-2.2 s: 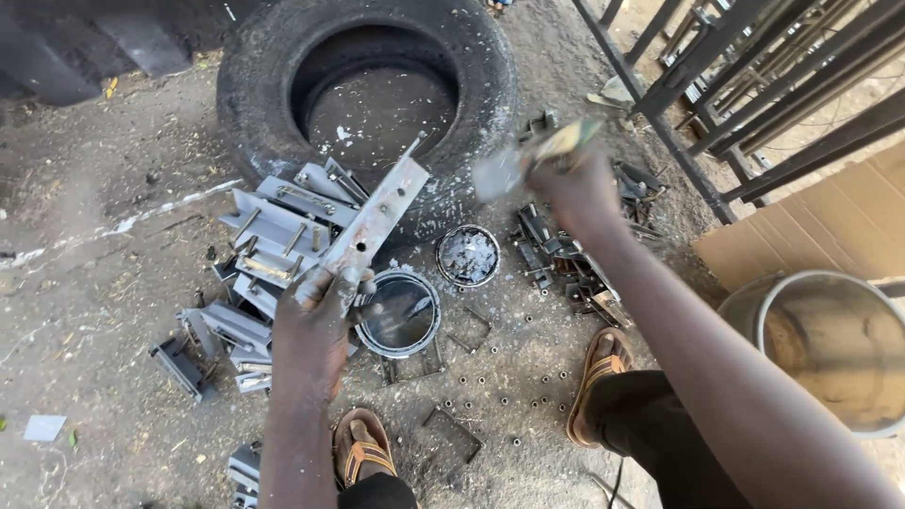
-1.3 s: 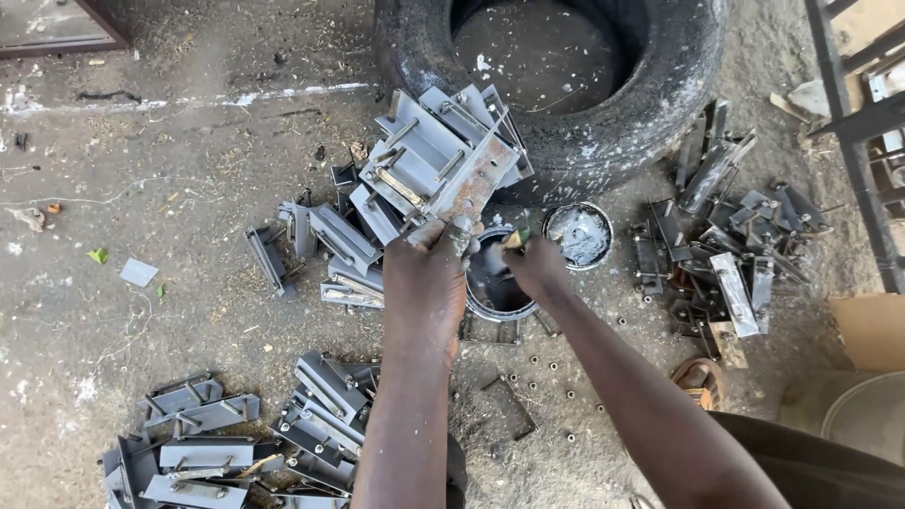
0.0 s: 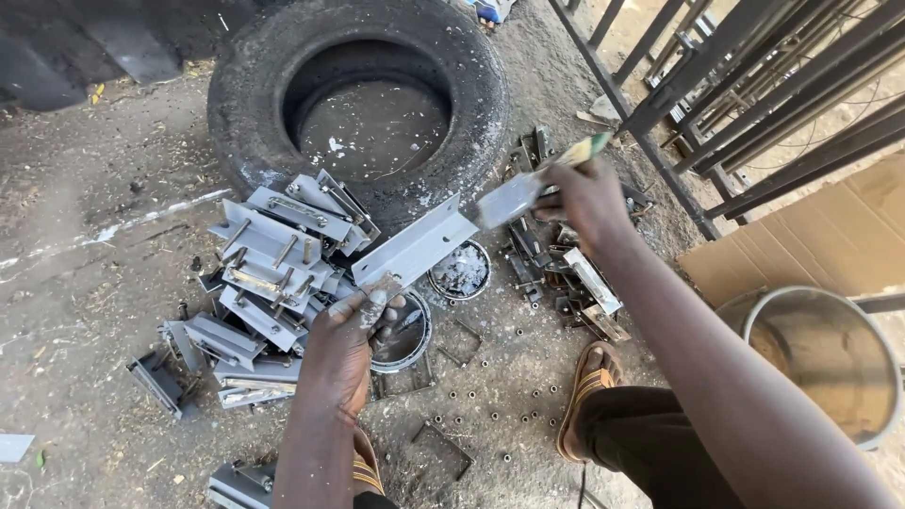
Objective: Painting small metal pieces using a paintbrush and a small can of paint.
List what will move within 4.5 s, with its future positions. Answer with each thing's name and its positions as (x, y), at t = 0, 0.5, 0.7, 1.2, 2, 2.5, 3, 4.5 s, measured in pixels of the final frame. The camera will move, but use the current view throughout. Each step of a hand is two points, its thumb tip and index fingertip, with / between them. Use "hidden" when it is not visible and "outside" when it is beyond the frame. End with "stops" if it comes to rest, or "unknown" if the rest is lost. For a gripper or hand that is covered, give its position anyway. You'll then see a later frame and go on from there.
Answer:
paintbrush with yellow and green handle: (544, 177) (541, 175) (557, 166) (500, 196) (531, 177) (520, 180) (496, 190) (507, 218)
metal angle bracket with holes: (413, 252) (410, 245) (415, 242) (427, 254) (417, 248) (424, 239) (422, 231) (428, 275)
left hand: (384, 297)/(390, 291) (389, 295)/(393, 285) (387, 295)/(393, 285) (398, 303)/(407, 293) (388, 293)/(395, 294) (389, 291)/(400, 286) (399, 286)/(406, 275) (369, 312)/(371, 278)
right hand: (547, 176)/(546, 168) (545, 176)/(543, 169) (560, 166)/(563, 159) (496, 200)/(488, 187) (542, 200)/(529, 174) (520, 201)/(512, 172) (501, 210)/(489, 201) (502, 232)/(490, 234)

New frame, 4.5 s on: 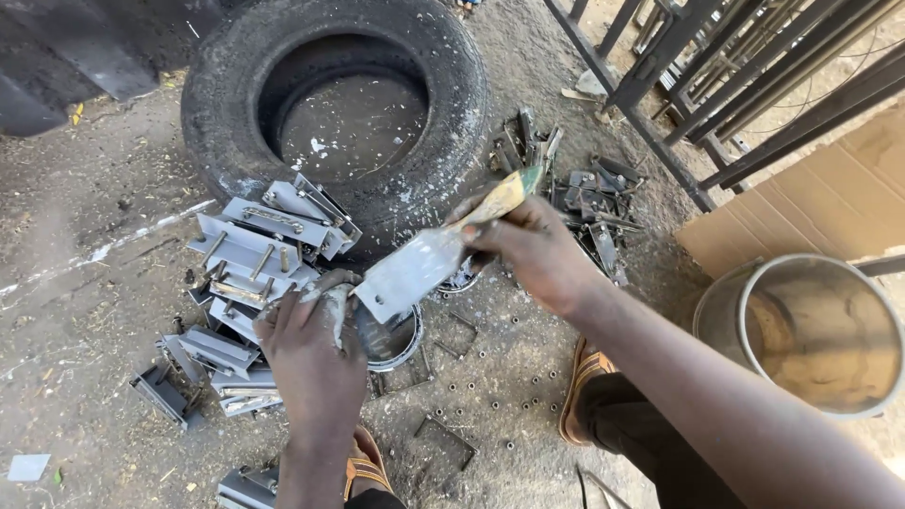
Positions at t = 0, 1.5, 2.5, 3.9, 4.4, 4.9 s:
paintbrush with yellow and green handle: (471, 219) (527, 173) (405, 313) (492, 207) (476, 218) (525, 170)
metal angle bracket with holes: (403, 280) (392, 251) (389, 267) (416, 292) (397, 275) (380, 257)
left hand: (346, 321)/(344, 287) (364, 316)/(367, 319) (365, 315)/(384, 309) (364, 307)/(371, 300) (355, 303)/(353, 290) (309, 307)/(307, 299)
right hand: (467, 233)/(455, 236) (526, 184)/(521, 175) (426, 310)/(412, 302) (489, 190)/(482, 226) (472, 219)/(472, 224) (513, 178)/(513, 177)

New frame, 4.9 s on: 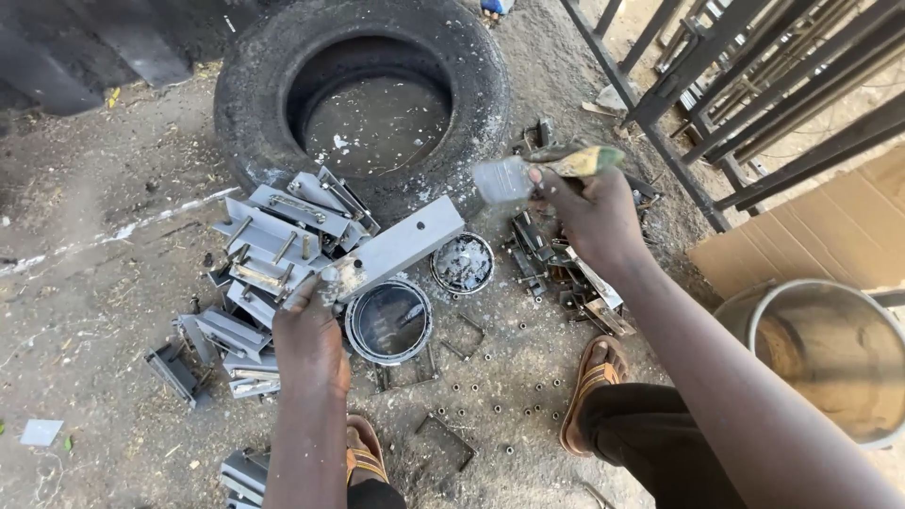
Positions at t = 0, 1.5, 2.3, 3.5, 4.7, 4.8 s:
paintbrush with yellow and green handle: (546, 170) (542, 177) (494, 333) (535, 228) (497, 297) (500, 295)
metal angle bracket with holes: (396, 247) (381, 223) (395, 241) (447, 217) (514, 332) (511, 341)
U-shaped metal bolt clamp: (465, 336) (465, 336) (474, 345) (471, 218) (514, 322) (517, 331)
left hand: (325, 292)/(323, 284) (341, 279)/(353, 264) (383, 297)/(396, 291) (438, 282)/(437, 263) (459, 350)/(475, 341) (458, 348)/(472, 338)
right hand: (534, 176)/(533, 176) (528, 164)/(524, 172) (475, 336)/(487, 347) (499, 200)/(509, 185) (500, 307)/(481, 287) (503, 312)/(494, 284)

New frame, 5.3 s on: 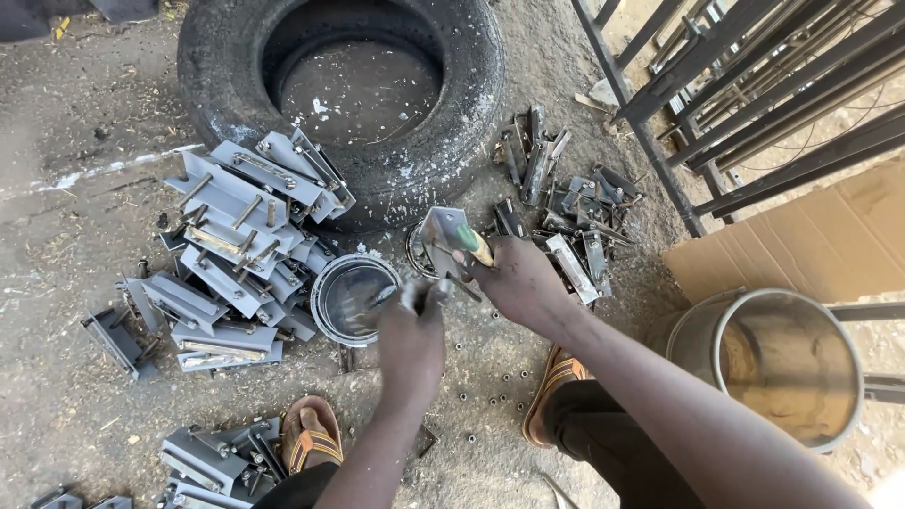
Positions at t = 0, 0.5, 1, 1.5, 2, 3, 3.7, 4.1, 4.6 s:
paintbrush with yellow and green handle: (477, 249) (480, 260) (383, 279) (358, 282) (401, 292) (440, 244) (427, 246) (441, 235) (441, 229)
metal angle bracket with holes: (444, 240) (392, 262) (282, 244) (257, 245) (274, 244) (345, 263) (324, 268) (329, 267) (337, 262)
U-shaped metal bolt clamp: (455, 273) (387, 283) (254, 259) (243, 263) (247, 261) hidden hidden hidden hidden
left hand: (441, 292)/(451, 302) (391, 283)/(403, 290) (254, 268)/(274, 262) (220, 280)/(246, 270) (247, 271)/(265, 261) (368, 289)/(371, 270) (362, 292)/(364, 276) (365, 288)/(358, 277) (376, 284)/(359, 272)
right hand: (469, 271)/(470, 288) (459, 282)/(467, 292) (374, 286)/(374, 276) (346, 288)/(354, 283) (392, 291)/(399, 278) (437, 268)/(434, 244) (429, 260)/(424, 237) (437, 255)/(433, 237) (437, 249)/(435, 230)

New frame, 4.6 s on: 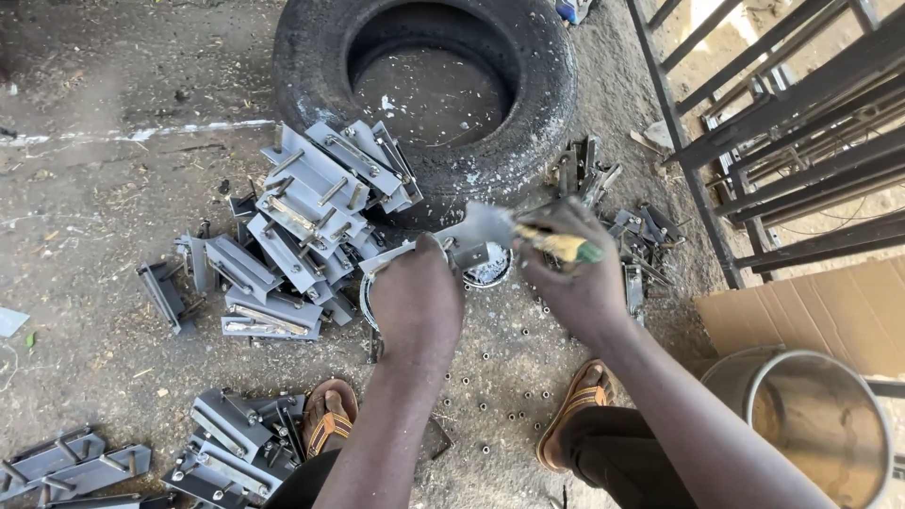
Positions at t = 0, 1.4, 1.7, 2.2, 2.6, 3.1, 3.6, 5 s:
paintbrush with yellow and green handle: (529, 235) (607, 169) (641, 184) (594, 219) (579, 233) (592, 224) (610, 243) (601, 228)
metal angle bracket with holes: (417, 250) (458, 247) (449, 224) (443, 229) (446, 228) (443, 229) (445, 232) (466, 242)
U-shaped metal bolt clamp: hidden (421, 242) (398, 244) (412, 250) (408, 254) (412, 255) (397, 252) (429, 268)
left hand: (451, 277)/(434, 263) (429, 249)/(435, 243) (399, 251)/(406, 223) (406, 247)/(414, 223) (414, 251)/(414, 218) (420, 259)/(422, 223) (409, 245)/(405, 221) (430, 269)/(444, 236)
right hand: (523, 253)/(522, 235) (607, 181)/(609, 163) (656, 184)/(641, 176) (591, 242)/(591, 217) (567, 249)/(570, 240) (583, 239)/(588, 220) (596, 242)/(587, 246) (582, 238)/(587, 236)

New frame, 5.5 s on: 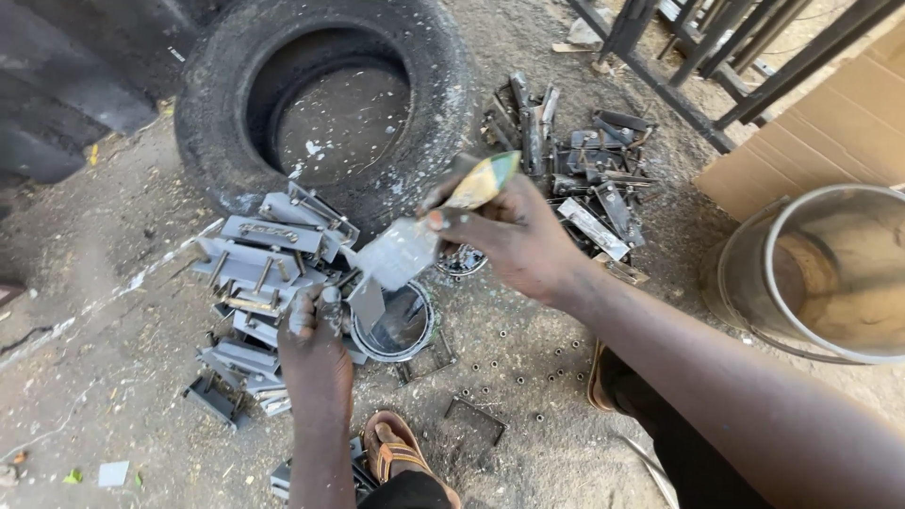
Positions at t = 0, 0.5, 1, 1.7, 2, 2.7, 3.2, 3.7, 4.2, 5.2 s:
paintbrush with yellow and green handle: (438, 219) (405, 234) (408, 208) (497, 357) (483, 407) (503, 286) (450, 306) (442, 309) (443, 307) (447, 286)
metal angle bracket with holes: (362, 290) (332, 314) (355, 326) (333, 327) (321, 325) (314, 289) (323, 291) (324, 292) (342, 289) (383, 281)
U-shaped metal bolt clamp: (328, 287) (261, 299) (288, 307) (290, 323) (297, 323) (264, 304) (264, 299) (272, 298) (296, 292) (348, 285)
U-shaped metal bolt clamp: (477, 418) (477, 418) (477, 418) (477, 418) (460, 405) (428, 277) (372, 321) (363, 326) (364, 316) (371, 296)
left hand: (332, 321)/(314, 289) (275, 325)/(286, 310) (305, 331)/(324, 301) (308, 322)/(308, 364) (298, 328)/(303, 335) (251, 321)/(277, 312) (267, 300)/(301, 309) (267, 300)/(298, 308) (293, 295)/(315, 308) (330, 288)/(349, 304)
right hand: (436, 219)/(431, 220) (422, 252)/(416, 231) (419, 215)/(407, 201) (495, 362)/(502, 359) (489, 406)/(481, 399) (463, 285)/(456, 287) (403, 324)/(393, 321) (396, 334)/(386, 337) (395, 318)/(384, 320) (398, 305)/(400, 264)

